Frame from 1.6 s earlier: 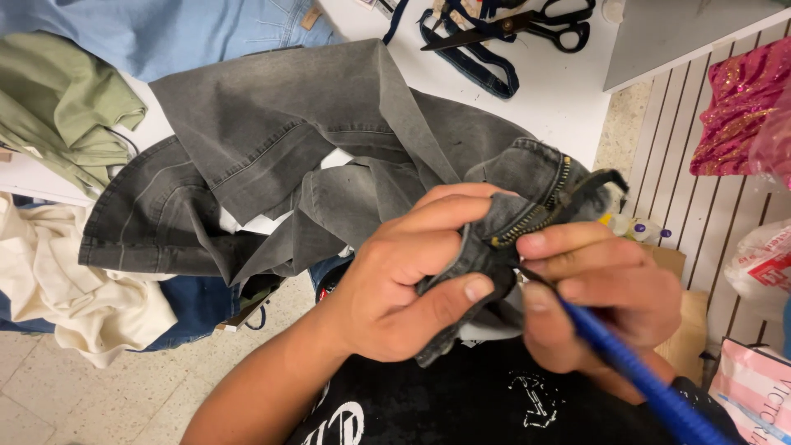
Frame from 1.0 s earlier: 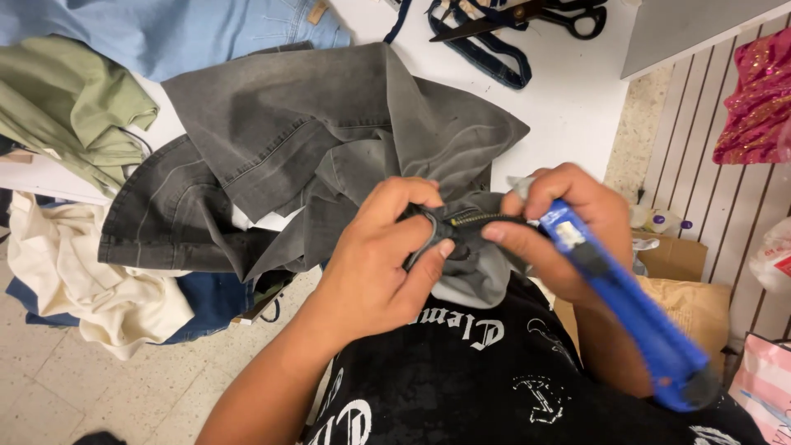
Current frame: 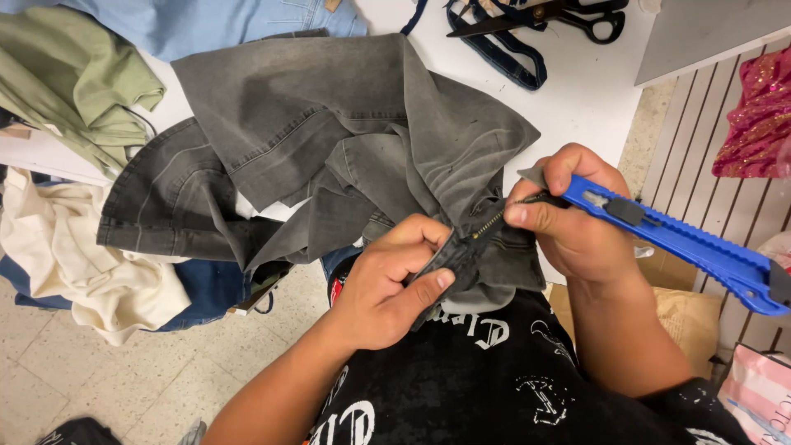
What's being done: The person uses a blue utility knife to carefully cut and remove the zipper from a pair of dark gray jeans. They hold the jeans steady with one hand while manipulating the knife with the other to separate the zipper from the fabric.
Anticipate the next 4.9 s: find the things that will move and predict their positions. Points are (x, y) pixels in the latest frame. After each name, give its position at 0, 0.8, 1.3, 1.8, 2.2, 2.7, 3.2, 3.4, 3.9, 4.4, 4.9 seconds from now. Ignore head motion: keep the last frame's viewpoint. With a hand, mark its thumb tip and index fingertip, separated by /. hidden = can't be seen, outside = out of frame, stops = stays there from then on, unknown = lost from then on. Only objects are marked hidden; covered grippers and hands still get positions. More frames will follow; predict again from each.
blue utility knife: (667, 235) (651, 294) (683, 259) (650, 368) (658, 348) (652, 349) (663, 361) (667, 365) (676, 360) (658, 355) (681, 346)
dark gray jeans: (356, 167) (359, 163) (371, 164) (386, 150) (385, 153) (378, 157) stops
left hand: (449, 270)/(437, 290) (470, 251)/(458, 263) (534, 296)/(504, 298) (528, 238)/(512, 255) (534, 256)/(495, 272) (536, 268)/(495, 276) (535, 290)/(496, 289) (526, 294)/(492, 294) (521, 292)/(500, 288) (515, 286)/(490, 286) (505, 284)/(483, 293)
right hand: (510, 213)/(559, 194) (517, 223)/(563, 217) (542, 222)/(577, 190) (591, 335)/(564, 303) (568, 286)/(615, 280) (550, 287)/(591, 276) (583, 312)/(624, 309) (585, 322)/(618, 314) (575, 314)/(598, 300) (552, 296)/(580, 286) (563, 287)/(581, 282)

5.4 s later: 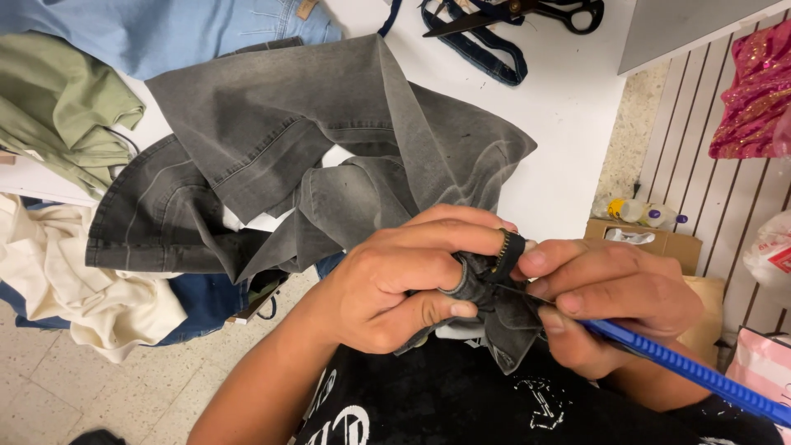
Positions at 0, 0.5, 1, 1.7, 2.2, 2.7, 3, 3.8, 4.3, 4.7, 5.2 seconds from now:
blue utility knife: (661, 355) (654, 343) (629, 359) (611, 362) (580, 312) (608, 292) (622, 274) (539, 291) (584, 308) (583, 274) (583, 239)
dark gray jeans: (346, 173) (348, 171) (347, 171) (346, 171) (351, 177) (342, 189) (341, 187) (317, 182) (317, 175) (434, 208) (333, 203)
left hand: (468, 305)/(442, 304) (466, 302)/(441, 303) (463, 303)/(440, 304) (457, 304)/(449, 305) (430, 272)/(422, 269) (425, 303)/(412, 315) (415, 281)/(409, 294) (310, 212)/(326, 166) (352, 167)/(350, 186) (541, 421)/(564, 346) (469, 309)/(481, 240)
right hand: (548, 316)/(567, 298) (540, 309)/(557, 293) (522, 309)/(535, 296) (513, 308)/(523, 301) (452, 265)/(490, 248) (466, 252)/(509, 252) (470, 261)/(504, 256) (433, 242)/(461, 236) (472, 229)/(498, 219) (383, 100)/(423, 55) (487, 218)/(476, 167)

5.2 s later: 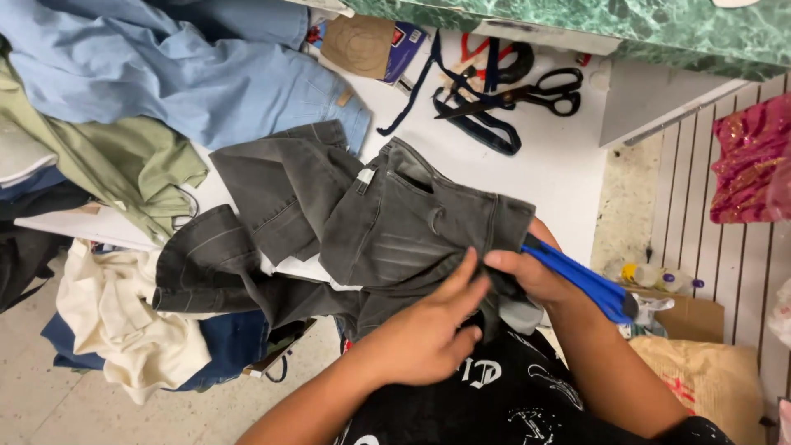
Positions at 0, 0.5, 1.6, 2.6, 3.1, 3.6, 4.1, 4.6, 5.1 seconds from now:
blue utility knife: (575, 274) (596, 279) (526, 326) (503, 331) (519, 332) (521, 325) (511, 336) (519, 334) (523, 341)
dark gray jeans: (358, 241) (366, 225) (319, 254) (316, 250) (320, 249) (316, 253) (314, 254) (316, 253) (320, 249)
left hand: (475, 335)/(485, 275) (485, 262)/(470, 239) (402, 271)/(419, 275) (393, 271)/(404, 281) (396, 282)/(408, 286) (404, 283)/(414, 284) (412, 288)/(415, 288) (412, 269)/(418, 280) (411, 256)/(418, 270)
right hand: (489, 255)/(479, 215) (493, 257)/(508, 253) (467, 292)/(473, 275) (437, 289)/(442, 288) (447, 296)/(455, 301) (454, 294)/(452, 280) (440, 299)/(441, 295) (445, 296)/(445, 296) (451, 294)/(453, 301)

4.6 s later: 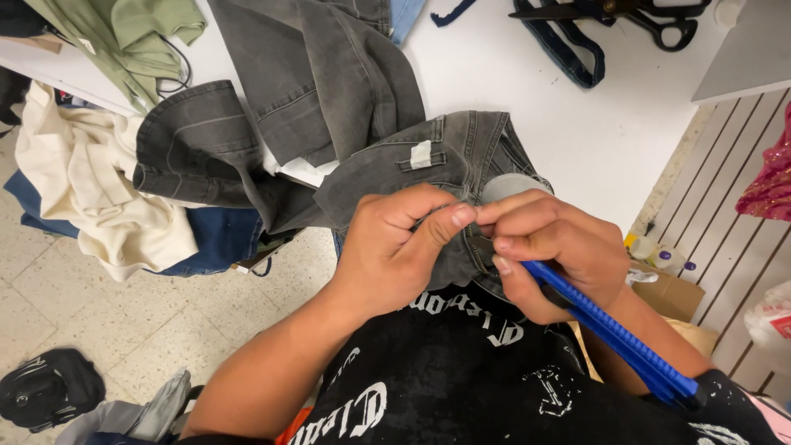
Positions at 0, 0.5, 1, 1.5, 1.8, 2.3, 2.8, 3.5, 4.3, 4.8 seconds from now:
blue utility knife: (593, 319) (586, 324) (584, 321) (590, 291) (583, 310) (607, 313) (600, 312) (579, 267) (585, 258) (577, 244)
left hand: (467, 211)/(467, 223) (469, 194)/(470, 212) (460, 178)/(462, 206) (459, 230)/(451, 248) (464, 230)/(447, 252) (472, 216)/(456, 241) (465, 217)/(458, 227) (471, 236)/(460, 170) (465, 222)/(457, 208) (470, 235)/(444, 242)
right hand: (504, 252)/(504, 252) (506, 250)/(506, 258) (485, 261)/(481, 260) (486, 255)/(486, 252) (487, 264)/(485, 255) (503, 274)/(502, 273) (491, 281)/(492, 278) (486, 204)/(519, 196) (489, 189)/(507, 186) (478, 193)/(506, 177)

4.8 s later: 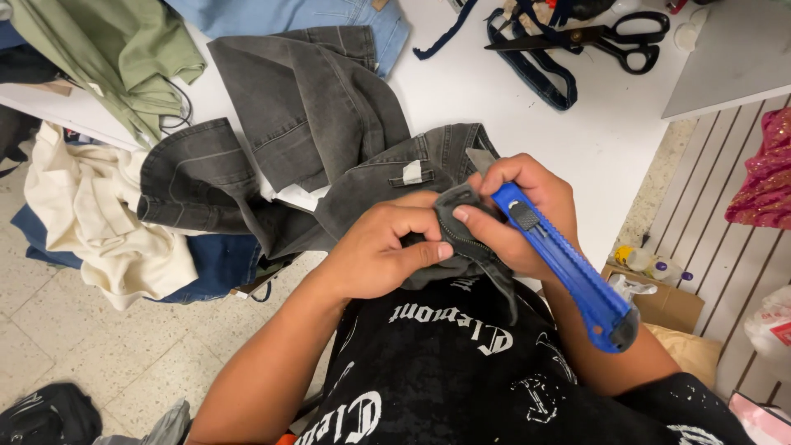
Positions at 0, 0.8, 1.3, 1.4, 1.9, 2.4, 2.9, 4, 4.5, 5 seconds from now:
blue utility knife: (554, 253) (578, 327) (569, 318) (570, 318) (592, 343) (573, 327) (592, 340) (585, 335) (592, 338) (595, 342)
left hand: (453, 249)/(430, 257) (472, 219)/(458, 232) (495, 236)/(486, 246) (495, 236)/(488, 248) (501, 257)/(497, 265) (508, 253)/(499, 260) (509, 271)/(502, 275) (499, 266)/(494, 272) (496, 275)/(493, 277) (492, 286)/(487, 290)
right hand: (460, 210)/(485, 193) (525, 257)/(546, 243) (517, 264)/(543, 258) (522, 269)/(548, 256) (556, 296)/(588, 299) (534, 274)/(560, 272) (561, 301)/(594, 302) (547, 287)/(573, 289) (560, 299)/(583, 293) (554, 292)/(568, 289)

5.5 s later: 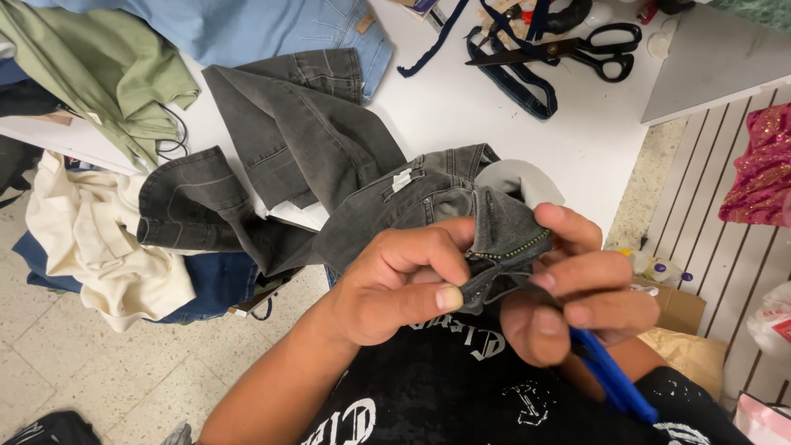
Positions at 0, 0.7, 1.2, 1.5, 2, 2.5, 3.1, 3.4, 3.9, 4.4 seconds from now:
blue utility knife: (596, 358) (605, 331) (547, 275) (564, 278) (529, 177) (433, 270) (435, 276) (460, 285) (465, 295) (445, 294)
dark gray jeans: (346, 198) (342, 199) (351, 212) (348, 218) (330, 181) (224, 133) (229, 144) (224, 147) (224, 151) (214, 157)
left hand: (456, 297)/(457, 299) (433, 287)/(422, 277) (471, 259)/(424, 241) (437, 241)/(442, 239) (416, 202)/(394, 225) (356, 140)/(338, 156) (341, 146)/(348, 170) (320, 146)/(320, 175) (328, 170)/(326, 196) (320, 191)/(327, 207)
right hand: (556, 314)/(577, 318) (613, 341)/(595, 302) (460, 207)/(493, 203) (463, 209)/(490, 206) (402, 132)/(419, 101) (395, 215)/(392, 186) (406, 202)/(442, 195) (436, 213)/(450, 205) (443, 224)/(452, 212) (431, 222)/(445, 218)

